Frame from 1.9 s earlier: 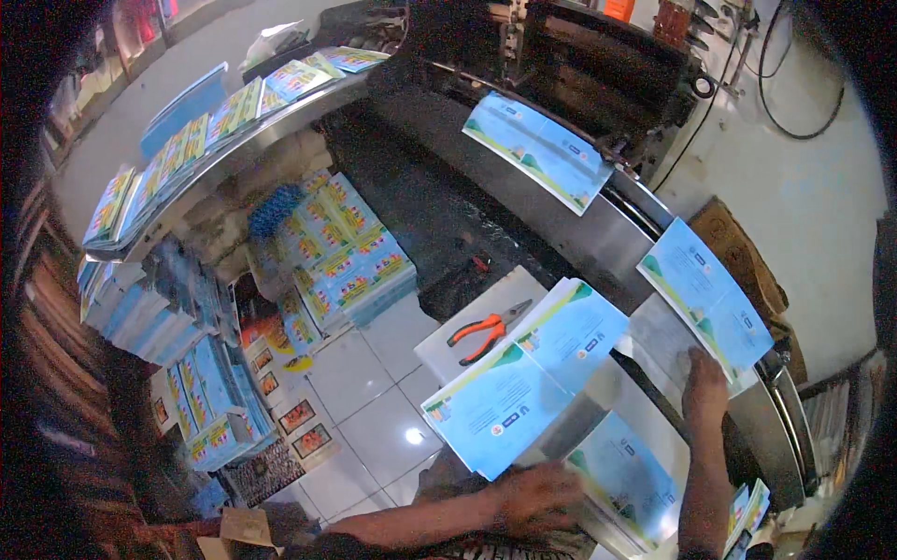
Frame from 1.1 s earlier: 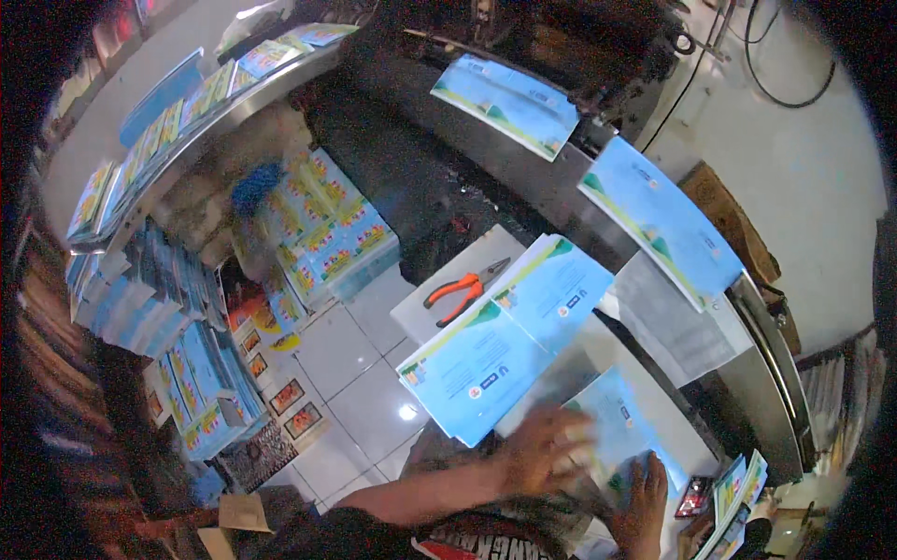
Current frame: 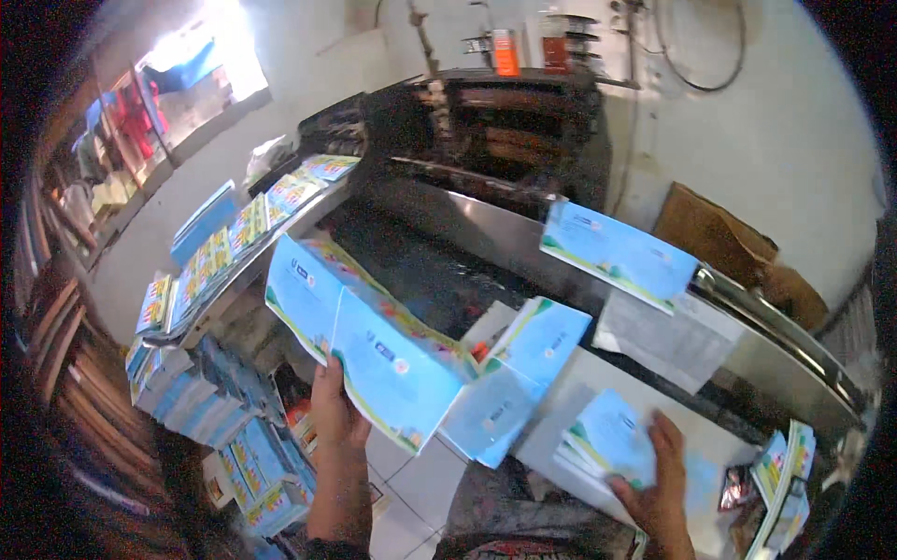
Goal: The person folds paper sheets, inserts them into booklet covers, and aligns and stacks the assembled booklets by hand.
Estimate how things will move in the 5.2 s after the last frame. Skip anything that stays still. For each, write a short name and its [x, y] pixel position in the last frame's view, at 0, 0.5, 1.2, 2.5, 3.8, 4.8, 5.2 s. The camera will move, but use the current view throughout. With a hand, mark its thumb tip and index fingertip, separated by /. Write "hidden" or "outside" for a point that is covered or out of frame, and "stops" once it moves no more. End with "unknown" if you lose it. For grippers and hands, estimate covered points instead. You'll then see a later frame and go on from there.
blue booklet with colourful cover: [357, 343] [581, 453] outside outside hidden hidden hidden
blue booklet with colourful cover: [614, 442] [614, 442] [614, 442] [614, 442] [643, 453] [618, 443] [657, 319]
left hand: [334, 355]/[346, 337] [521, 445]/[509, 424] [646, 554]/[650, 528] [555, 450]/[540, 418] [607, 500]/[614, 480] [567, 457]/[568, 423] [569, 457]/[569, 425]
right hand: [601, 489]/[649, 428] outside/[616, 516] outside outside [624, 504]/[657, 467] [649, 504]/[656, 480] [794, 341]/[798, 329]

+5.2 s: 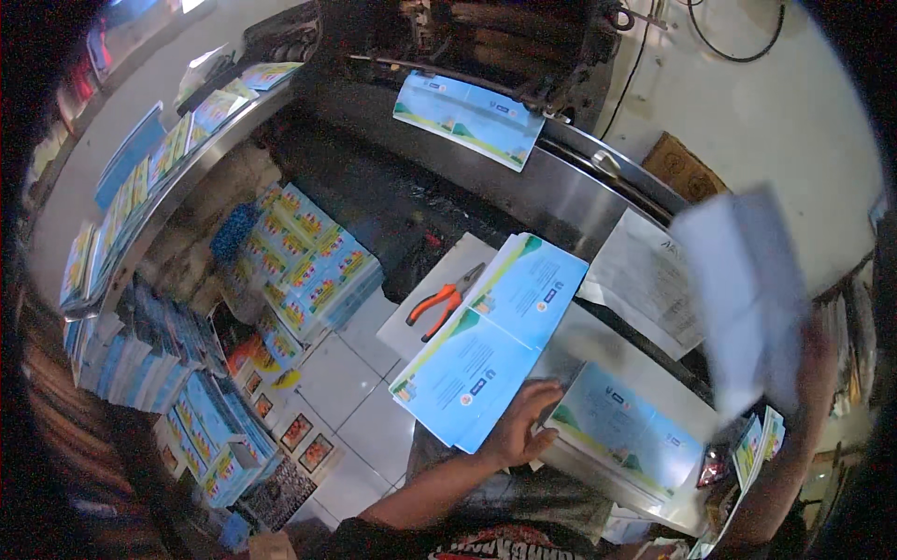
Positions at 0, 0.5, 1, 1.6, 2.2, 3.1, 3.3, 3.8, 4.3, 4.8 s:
blue booklet with colourful cover: [740, 301] [449, 111] [449, 111] [449, 111] [449, 111] hidden hidden hidden hidden hidden
blue booklet with colourful cover: [626, 431] [626, 431] [627, 430] [720, 117] [558, 156] [558, 156] [558, 156] [558, 156] [670, 229] [839, 169]
blue booklet with colourful cover: hidden hidden hidden [619, 427] [616, 421] [688, 359] [781, 250] [776, 350] [746, 433] [726, 430]
left hand: [554, 431]/[552, 392] [557, 421]/[552, 388] [549, 429]/[548, 388] [549, 436]/[547, 394] [554, 427]/[547, 388] [579, 461]/[588, 427] [596, 499]/[612, 457] [689, 281]/[679, 273] [608, 172]/[603, 174] [787, 219]/[802, 203]
right hand: [795, 331]/[797, 319] [663, 310]/[659, 285] [628, 485]/[635, 457] [778, 200]/[774, 163] [621, 452]/[643, 410] [764, 369]/[768, 349] [834, 298]/[844, 272] [827, 376]/[834, 358] [785, 458]/[791, 443] [768, 465]/[777, 448]

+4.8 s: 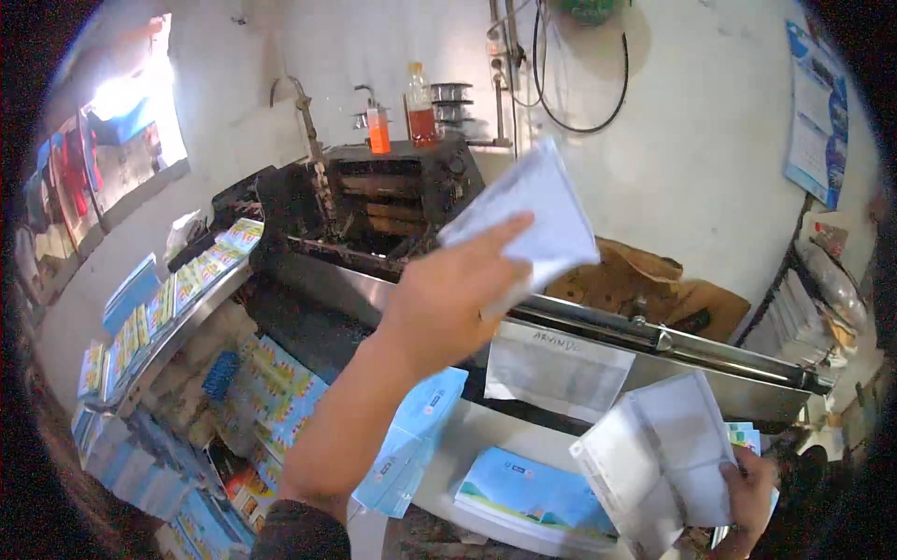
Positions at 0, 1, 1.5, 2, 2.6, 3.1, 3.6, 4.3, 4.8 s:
blue booklet with colourful cover: [530, 224] [495, 510] [492, 513] [495, 503] [531, 548] outside outside outside [532, 555]
blue booklet with colourful cover: [659, 462] [704, 487] [658, 442] [549, 309] stops
left hand: [508, 291]/[514, 272] [478, 541]/[497, 526] [503, 546]/[509, 527] [495, 518]/[502, 514] [522, 550]/[522, 541] outside/[529, 558] outside outside [517, 544]/[494, 522]
right hand: [727, 475]/[734, 455] [750, 504]/[757, 484] [721, 435]/[728, 414] [554, 335]/[551, 320] [551, 495]/[575, 487] [667, 513]/[663, 524] outside [588, 558]/outside [600, 549]/outside

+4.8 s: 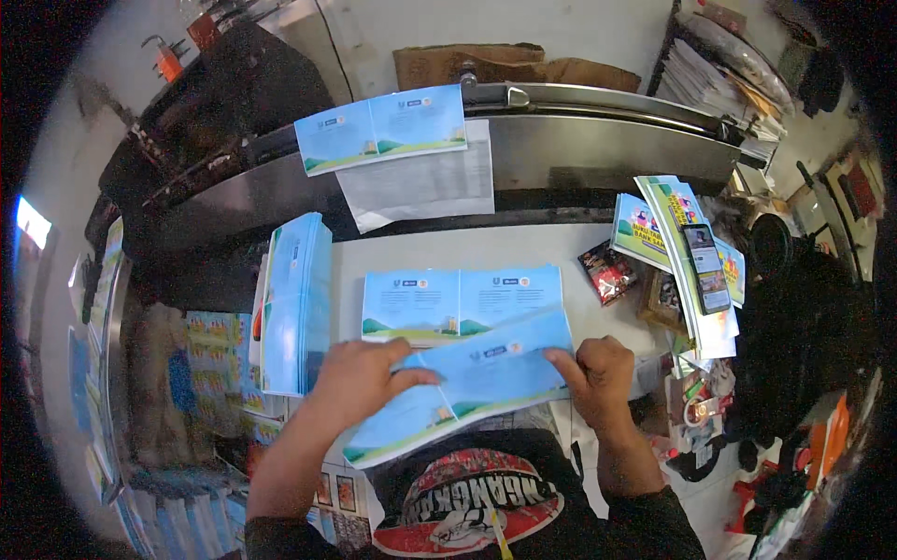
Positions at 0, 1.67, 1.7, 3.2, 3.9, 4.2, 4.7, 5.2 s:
blue booklet with colourful cover: [455, 388] [449, 307] [450, 307] [618, 433] hidden hidden hidden hidden
left hand: [437, 380]/[406, 363] [466, 393]/[462, 359] [466, 391]/[462, 359] [472, 407]/[481, 390] [383, 414]/[383, 397] [392, 434]/[393, 421] [359, 480]/[357, 478] [394, 438]/[389, 441]
right hand: [542, 357]/[578, 370] [460, 256]/[455, 237] [461, 255]/[455, 236] [623, 439]/[629, 431] [705, 435]/[677, 391] [682, 410]/[634, 376] [593, 379]/[598, 361] [519, 353]/[536, 334]

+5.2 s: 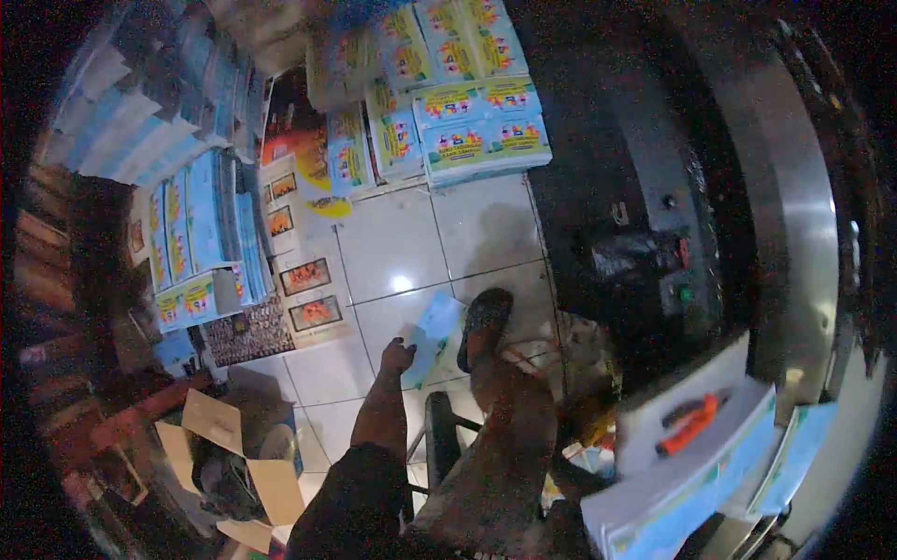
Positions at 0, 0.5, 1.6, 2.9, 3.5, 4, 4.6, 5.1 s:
blue folded booklet: [433, 337] [434, 340] [694, 446] [717, 489] [717, 489] [717, 489] [770, 511] [736, 518]
left hand: [412, 351]/[404, 340] [427, 338]/[423, 330] [751, 426]/[771, 385] outside outside [678, 495]/[688, 461] [743, 509]/[750, 485] unknown
right hand: [589, 540]/[599, 535] [598, 545]/[601, 547] outside outside/[570, 559] outside outside/[666, 540] outside/[684, 547] [696, 549]/[699, 527]

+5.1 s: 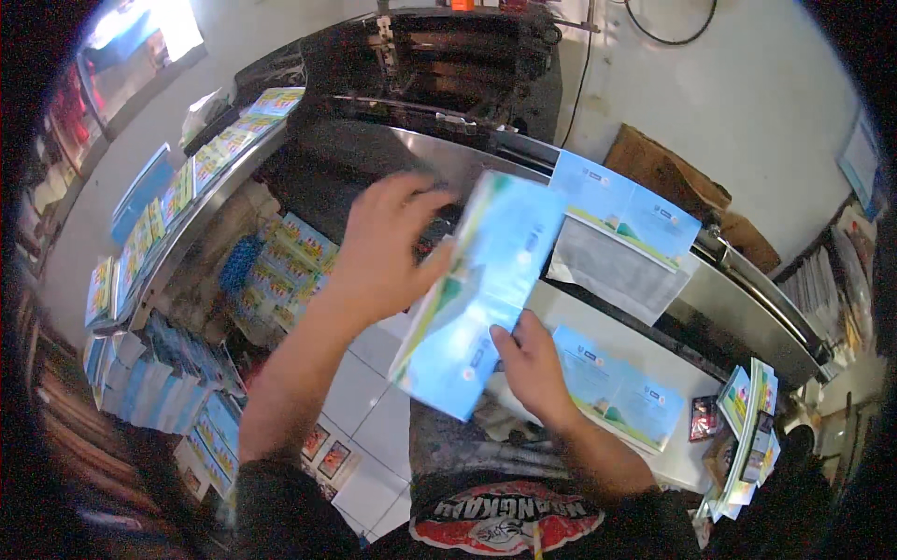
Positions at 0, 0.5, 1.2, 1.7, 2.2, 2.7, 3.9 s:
blue folded booklet: [479, 294] [485, 305] [552, 258] hidden hidden hidden hidden
thick stack of blue booklets: [466, 308] [454, 297] [508, 277] [604, 382] [599, 387] [595, 407] [580, 417]
left hand: [445, 264]/[438, 233] [428, 343]/[410, 345] [512, 405]/[492, 359] [522, 395]/[520, 299] [522, 381]/[530, 325] [526, 390]/[516, 340] [508, 397]/[507, 373]
right hand: [480, 336]/[491, 328] [464, 347]/[476, 339] [571, 376]/[593, 313] [633, 418]/[646, 363] [662, 446]/[693, 378] [644, 463]/[686, 408] [620, 471]/[669, 427]

